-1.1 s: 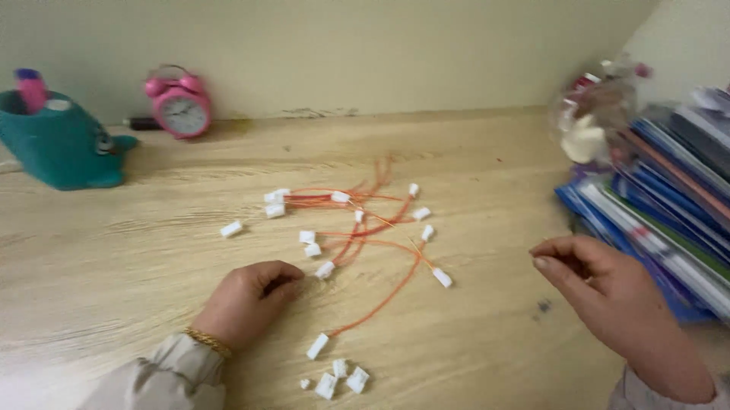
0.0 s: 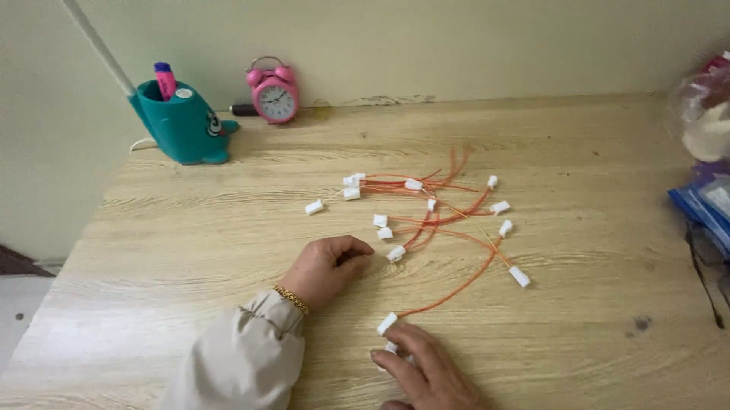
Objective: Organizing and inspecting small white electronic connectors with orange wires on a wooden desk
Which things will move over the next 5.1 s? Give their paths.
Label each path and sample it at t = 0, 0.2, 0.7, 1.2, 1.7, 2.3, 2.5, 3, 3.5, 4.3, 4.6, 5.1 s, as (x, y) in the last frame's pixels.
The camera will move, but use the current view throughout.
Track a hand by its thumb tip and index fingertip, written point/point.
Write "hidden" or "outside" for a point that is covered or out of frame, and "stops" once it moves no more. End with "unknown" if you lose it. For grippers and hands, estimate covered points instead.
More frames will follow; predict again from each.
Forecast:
white connector with pale yellow wire: (315, 207) (315, 207) (315, 207) (315, 207) (313, 206) (322, 223) (325, 226) (327, 228) (323, 219) (363, 199) (374, 246) (360, 218)
small white connector housing: (391, 347) (376, 334) (341, 301) (309, 272) (309, 272) (309, 272) (309, 272) (309, 272) (309, 272) (309, 272) (310, 272) (315, 266)
left hand: (367, 262)/(371, 258) (361, 260)/(369, 256) (308, 217)/(311, 210) (300, 200)/(296, 187) (322, 216)/(317, 201) (328, 229)/(325, 222) (330, 235)/(328, 226) (332, 238)/(331, 225) (327, 227)/(325, 219) (314, 217)/(315, 207) (321, 284)/(302, 264) (308, 268)/(306, 266)
right hand: (384, 400)/(378, 356) (368, 384)/(366, 363) (297, 304)/(304, 301) (448, 149)/(443, 144) (483, 155)/(479, 158) (451, 166)/(453, 173) (442, 171)/(449, 180) (429, 162)/(437, 175) (420, 161)/(429, 167) (352, 177)/(341, 172) (350, 197)/(345, 191) (340, 202)/(340, 208)

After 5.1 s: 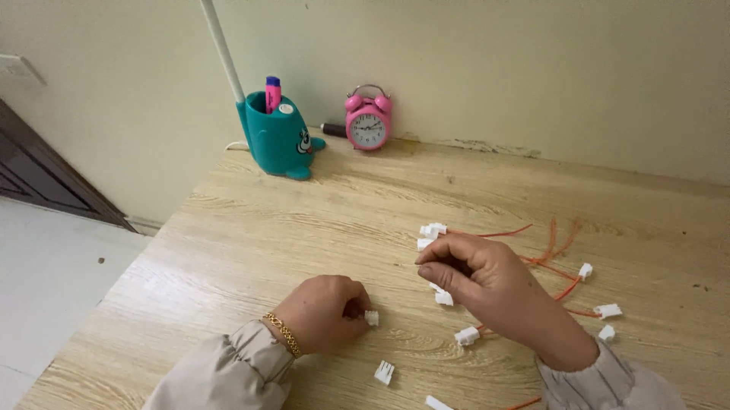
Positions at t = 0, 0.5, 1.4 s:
small white connector housing: (372, 318) (401, 225) (410, 234)
left hand: (365, 320)/(362, 315) (405, 238)/(396, 234) (402, 239)/(414, 243)
right hand: (423, 268)/(421, 273) (448, 245)/(441, 246) (451, 249)/(447, 246)

